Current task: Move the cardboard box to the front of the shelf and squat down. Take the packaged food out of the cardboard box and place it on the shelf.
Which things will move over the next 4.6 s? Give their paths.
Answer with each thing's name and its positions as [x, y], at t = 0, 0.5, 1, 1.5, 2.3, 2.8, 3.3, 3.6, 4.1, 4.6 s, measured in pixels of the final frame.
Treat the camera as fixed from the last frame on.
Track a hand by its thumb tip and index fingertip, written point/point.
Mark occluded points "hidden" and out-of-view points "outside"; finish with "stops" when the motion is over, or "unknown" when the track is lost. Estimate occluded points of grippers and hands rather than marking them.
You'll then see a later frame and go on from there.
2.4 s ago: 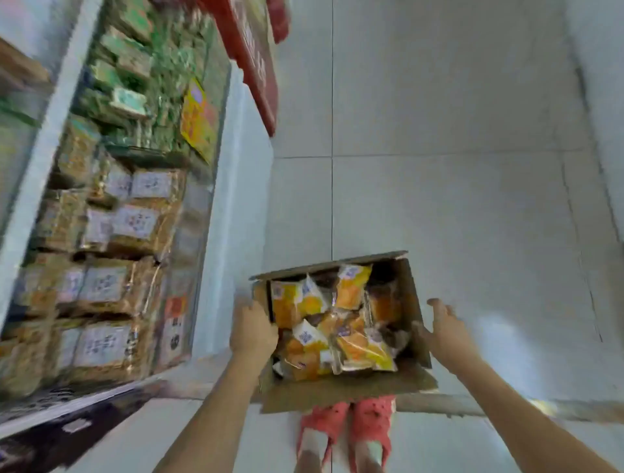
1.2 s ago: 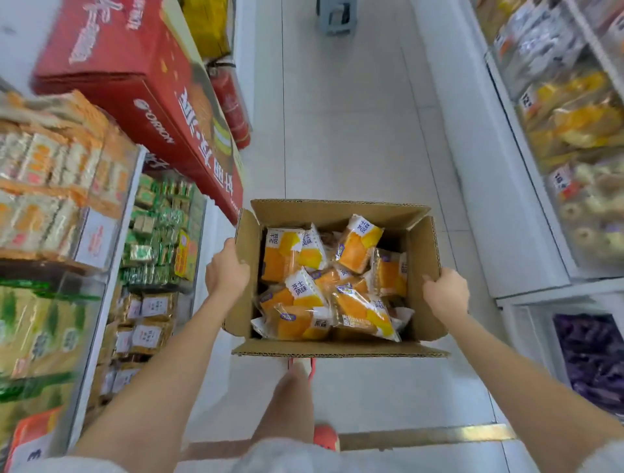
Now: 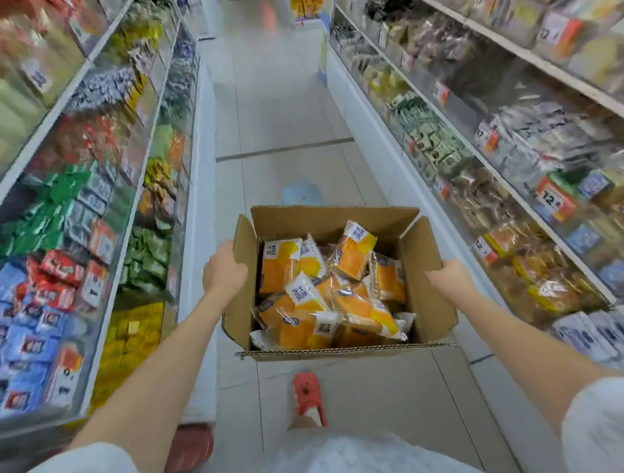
open cardboard box: [337, 285] [328, 173] [347, 136] [374, 138] [367, 186] [377, 202] [379, 197] stops
orange toast packet: [367, 312] [367, 312] [367, 312] [367, 312] [367, 312] [367, 312] [367, 312] [367, 312] [369, 198] [378, 181]
left hand: [232, 267]/[233, 257] [263, 133]/[263, 126] [301, 84]/[305, 81] [350, 80]/[356, 77] [363, 141]/[368, 141] [372, 161]/[375, 158] [373, 161]/[382, 157] [373, 173]/[373, 174] [366, 189]/[374, 192] [381, 169]/[380, 178]
right hand: [424, 272]/[431, 279] [386, 151]/[393, 159] [394, 124]/[401, 131] [410, 137]/[408, 142] [389, 189]/[388, 192] [393, 210]/[391, 210] [386, 197]/[393, 197] [378, 189]/[383, 189] [372, 200]/[373, 209] [384, 184]/[384, 184]

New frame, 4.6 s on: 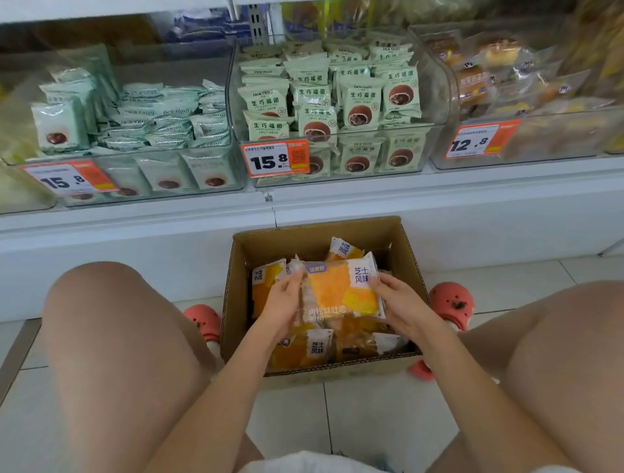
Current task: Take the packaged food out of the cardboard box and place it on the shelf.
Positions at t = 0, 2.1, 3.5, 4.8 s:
orange toast packet: [337, 289] outside hidden outside
orange toast packet: [300, 349] hidden [302, 350] [303, 106]
left hand: [301, 266]/[317, 282] outside [294, 346]/[289, 329] [188, 21]/[242, 15]
right hand: [367, 275]/[359, 276] outside [321, 350]/[316, 323] [325, 85]/[329, 76]

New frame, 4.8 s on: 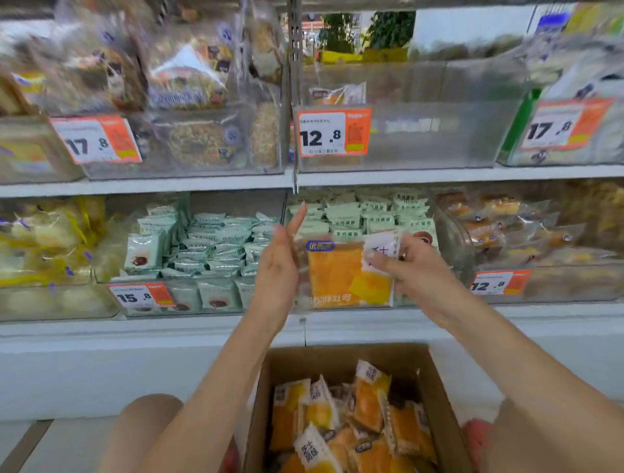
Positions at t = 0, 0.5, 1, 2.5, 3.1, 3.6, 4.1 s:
orange toast packet: [349, 271] [393, 42] [337, 101] [335, 91] hidden hidden hidden
orange toast packet: [312, 453] hidden hidden hidden [322, 460] [326, 459] [332, 400]
left hand: [275, 218]/[308, 206] [364, 95]/[334, 118] [359, 94]/[335, 118] [339, 167]/[345, 125] [320, 464]/[306, 404] outside/[318, 447] [302, 368]/[299, 363]
right hand: [365, 253]/[368, 244] [402, 22]/[409, 20] [341, 99]/[349, 83] [394, 154]/[396, 141] [359, 471]/[351, 435] outside/[319, 449] [344, 384]/[339, 372]

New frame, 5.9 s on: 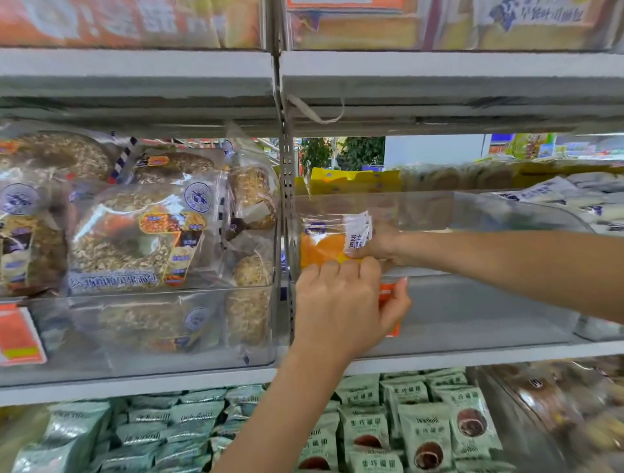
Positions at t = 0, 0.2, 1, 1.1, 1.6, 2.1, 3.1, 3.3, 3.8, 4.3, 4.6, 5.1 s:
orange toast packet: hidden [335, 244] hidden hidden hidden hidden [354, 268] [354, 268] hidden hidden hidden hidden
orange toast packet: outside outside outside outside outside outside outside [469, 386] [345, 232] [339, 251] [340, 251] [345, 248]
left hand: [393, 270]/[359, 281] [394, 270]/[359, 281] outside outside outside outside outside [324, 410]/[352, 416] [374, 277]/[354, 275] [369, 274]/[354, 287] [370, 273]/[355, 284] [364, 323]/[352, 271]

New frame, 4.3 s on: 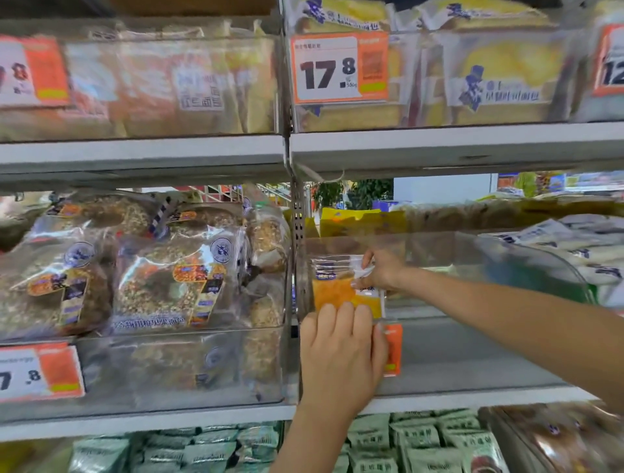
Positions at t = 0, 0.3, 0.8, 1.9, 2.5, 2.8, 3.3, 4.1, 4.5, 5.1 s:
orange toast packet: hidden hidden hidden outside outside outside outside outside [435, 243] [346, 294]
left hand: [370, 315]/[356, 328] [370, 315]/[357, 325] [365, 362]/[354, 312] outside outside outside outside outside [402, 347]/[364, 309] [410, 338]/[362, 326]
right hand: [349, 284]/[363, 267] [351, 284]/[362, 268] [385, 298]/[385, 287] outside outside outside outside outside [439, 243]/[440, 224] [362, 310]/[369, 284]

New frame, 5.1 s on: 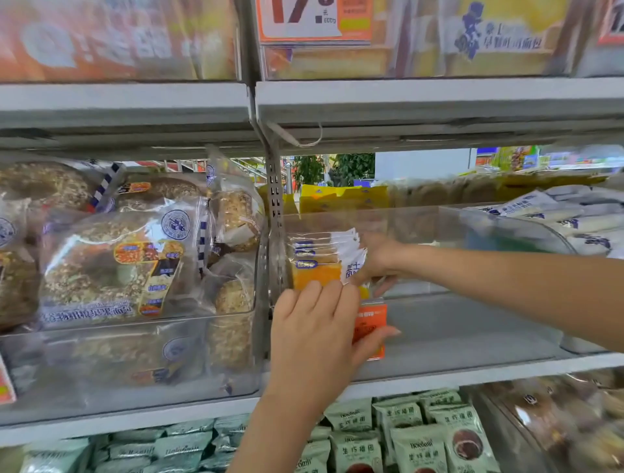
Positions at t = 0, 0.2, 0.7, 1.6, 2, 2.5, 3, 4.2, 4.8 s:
orange toast packet: outside outside outside outside outside outside outside [335, 275] hidden
left hand: [396, 319]/[343, 307] [396, 316]/[343, 305] [380, 310]/[340, 294] outside outside outside outside [348, 295]/[328, 305] outside
right hand: [344, 289]/[351, 262] [342, 288]/[353, 271] [391, 232]/[413, 213] outside outside outside outside [361, 254]/[378, 225] outside

